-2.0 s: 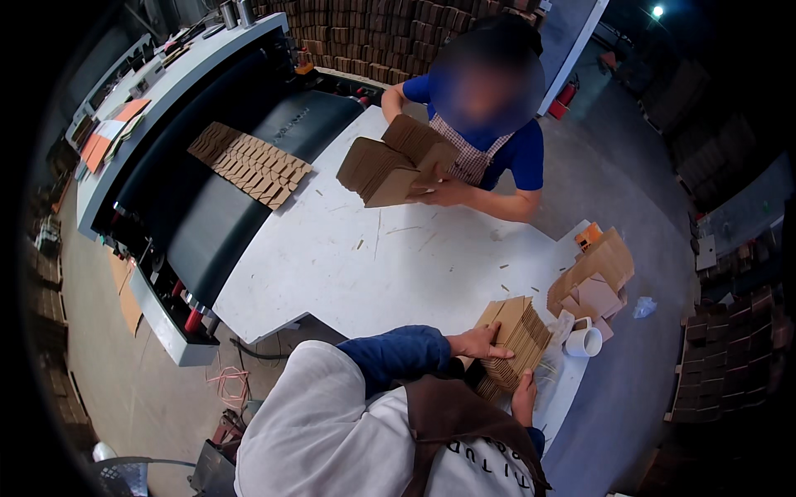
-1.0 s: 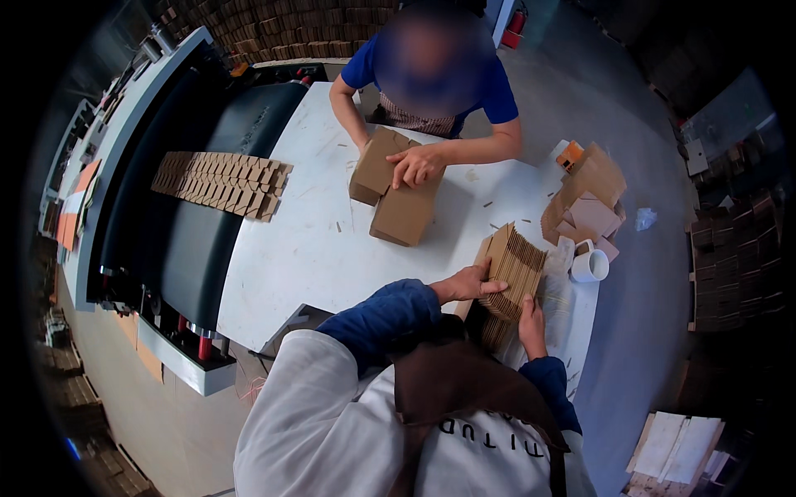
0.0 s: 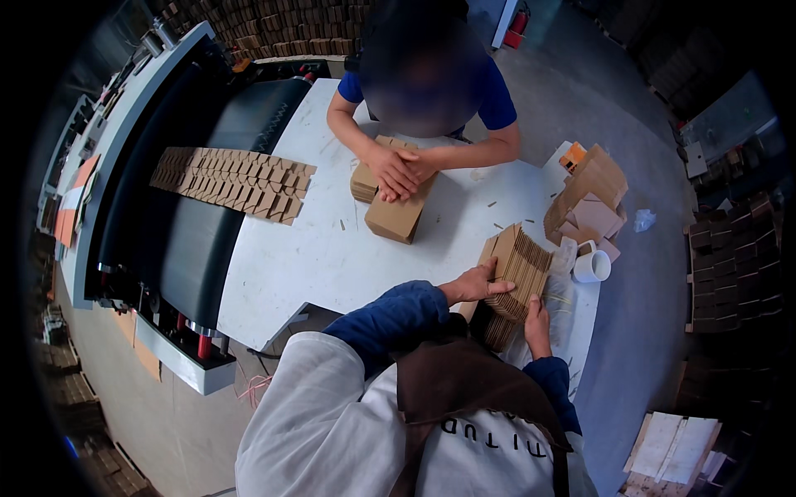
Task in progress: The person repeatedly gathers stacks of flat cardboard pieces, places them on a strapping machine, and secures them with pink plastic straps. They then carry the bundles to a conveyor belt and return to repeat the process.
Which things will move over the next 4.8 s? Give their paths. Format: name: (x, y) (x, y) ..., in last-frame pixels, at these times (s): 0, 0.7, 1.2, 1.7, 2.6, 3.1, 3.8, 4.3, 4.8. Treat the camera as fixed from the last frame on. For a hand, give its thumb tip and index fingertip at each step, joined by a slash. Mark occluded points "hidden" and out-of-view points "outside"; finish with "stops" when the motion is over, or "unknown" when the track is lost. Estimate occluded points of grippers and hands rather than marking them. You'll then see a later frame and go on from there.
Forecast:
stack of flat cardboard pieces: (514, 285) (513, 284) (511, 285) (496, 285) (473, 264) (509, 282) (572, 306) (545, 329) (549, 312)
left hand: (512, 287)/(492, 258) (513, 288)/(493, 258) (508, 294)/(494, 263) (407, 248)/(396, 232) (453, 284)/(447, 216) (529, 310)/(535, 267) (523, 330)/(530, 303) (477, 344)/(483, 329) (489, 331)/(499, 310)
right hand: (535, 296)/(530, 293) (535, 298)/(530, 294) (535, 299)/(531, 294) (529, 301)/(528, 295) (515, 294)/(500, 287) (494, 319)/(480, 313) (578, 134)/(559, 132) (560, 167)/(547, 161) (609, 162)/(594, 151)

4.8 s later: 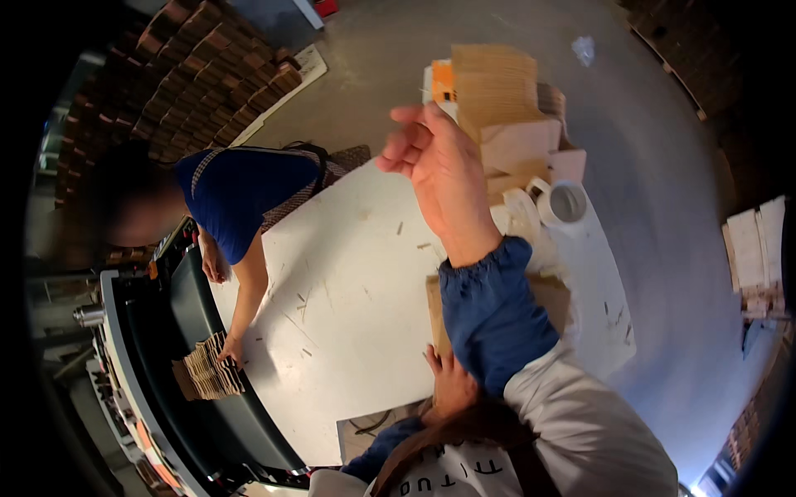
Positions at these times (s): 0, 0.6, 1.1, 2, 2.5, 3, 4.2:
stack of flat cardboard pieces: (545, 304) (476, 324) (470, 320) (396, 336) (393, 335) (383, 319) (386, 487)
left hand: (486, 374)/(482, 350) (473, 366)/(463, 337) (469, 365)/(457, 338) (352, 357)/(345, 323) (366, 372)/(344, 312) (356, 367)/(336, 309) outside/(398, 496)
right hand: (449, 109)/(412, 117) (526, 338)/(514, 335) (509, 346)/(517, 315) (445, 362)/(466, 344) (451, 337)/(452, 312) (438, 299)/(437, 285) (336, 477)/(358, 459)

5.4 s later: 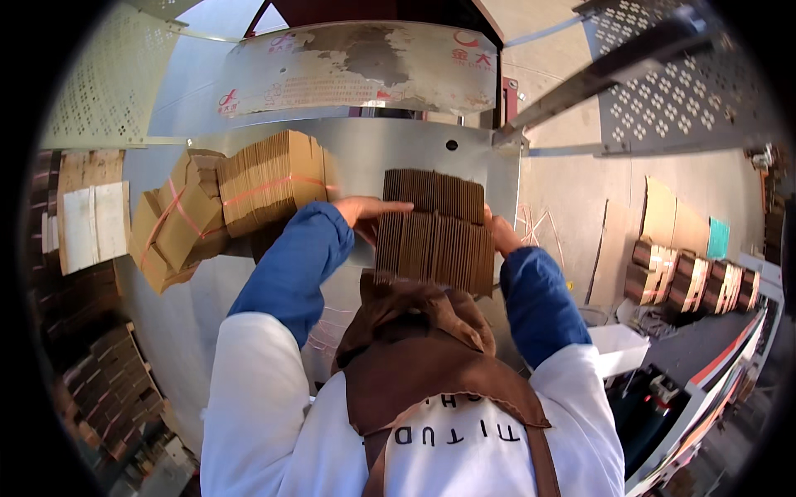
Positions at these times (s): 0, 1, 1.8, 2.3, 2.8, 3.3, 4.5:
stack of flat cardboard pieces: (433, 230) (461, 145) (455, 145) (457, 150) (457, 151) (463, 115) (466, 103)
left hand: (407, 205)/(398, 227) (435, 193)/(406, 139) (438, 190)/(408, 138) (435, 188)/(407, 148) (430, 195)/(409, 158) (430, 151)/(412, 116) (438, 141)/(418, 105)
right hand: (481, 216)/(485, 227) (506, 158)/(510, 159) (472, 159)/(524, 143) (479, 215)/(510, 190) (478, 214)/(502, 194) (476, 180)/(500, 164) (479, 175)/(500, 155)

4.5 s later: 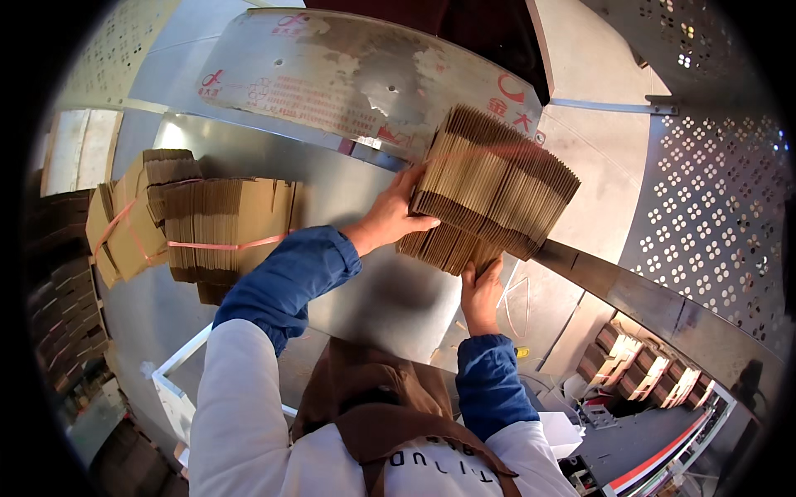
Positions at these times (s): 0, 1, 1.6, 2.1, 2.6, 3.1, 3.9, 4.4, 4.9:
stack of flat cardboard pieces: (488, 189) (487, 189) (488, 189) (427, 237) (393, 233) (441, 276) (443, 292) (443, 292) (457, 273)
cardboard bundle with pink strap: (230, 234) (230, 234) (230, 234) (230, 234) (230, 234) (230, 234) (237, 218) (261, 262) (296, 243)
left hand: (435, 220)/(426, 165) (436, 219)/(428, 164) (441, 217)/(430, 163) (389, 260)/(388, 228) (337, 249)/(343, 228) (387, 241)/(408, 237) (224, 252)/(243, 247) (211, 261)/(206, 241) (246, 225)/(252, 211)
right hand: (469, 266)/(502, 250) (466, 264)/(496, 253) (471, 264)/(498, 252) (439, 325)/(475, 299) (453, 267)/(470, 247) (510, 290)/(514, 279) (259, 178)/(283, 154) (275, 284)/(274, 223) (503, 303)/(519, 293)

